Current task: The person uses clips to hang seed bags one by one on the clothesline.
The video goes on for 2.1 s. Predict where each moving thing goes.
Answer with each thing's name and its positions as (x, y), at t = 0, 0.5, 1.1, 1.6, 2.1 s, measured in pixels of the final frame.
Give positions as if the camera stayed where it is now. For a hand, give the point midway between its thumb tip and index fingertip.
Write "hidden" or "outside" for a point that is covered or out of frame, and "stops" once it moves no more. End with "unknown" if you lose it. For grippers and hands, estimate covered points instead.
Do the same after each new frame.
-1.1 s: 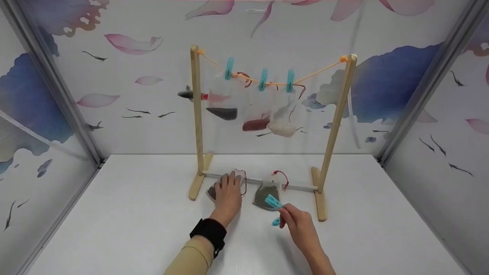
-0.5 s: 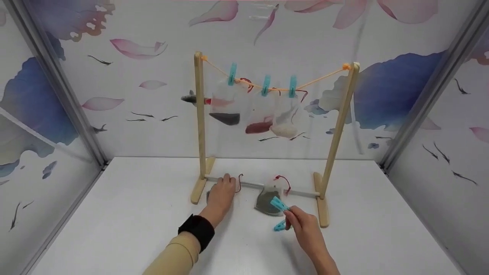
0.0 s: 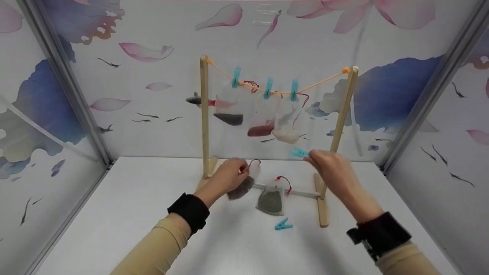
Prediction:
mesh bag of dark brown seeds: (241, 184) (298, 148) (306, 118) (308, 113) hidden
turquoise clip: (300, 154) (320, 87) (321, 84) (318, 86) hidden
left hand: (251, 171) (306, 131) (312, 98) (313, 92) unknown
right hand: (312, 162) (336, 93) (334, 83) (334, 84) unknown

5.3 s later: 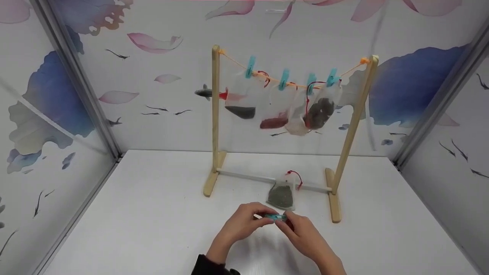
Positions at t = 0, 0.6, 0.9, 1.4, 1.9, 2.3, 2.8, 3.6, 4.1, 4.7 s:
mesh bag of green seeds: (281, 192) (281, 192) (281, 192) (281, 192) (283, 194) (278, 196) (263, 175) (251, 112) (258, 107) (260, 109)
turquoise clip: (275, 217) (279, 216) (292, 206) (301, 200) (301, 201) (299, 198) (302, 167) (279, 76) (274, 76) (272, 83)
left hand: (279, 217) (282, 211) (271, 194) (278, 176) (288, 178) (283, 182) (268, 158) (256, 91) (263, 84) (268, 85)
right hand: (282, 223) (290, 218) (303, 208) (312, 203) (311, 203) (311, 201) (314, 171) (291, 79) (283, 74) (280, 82)

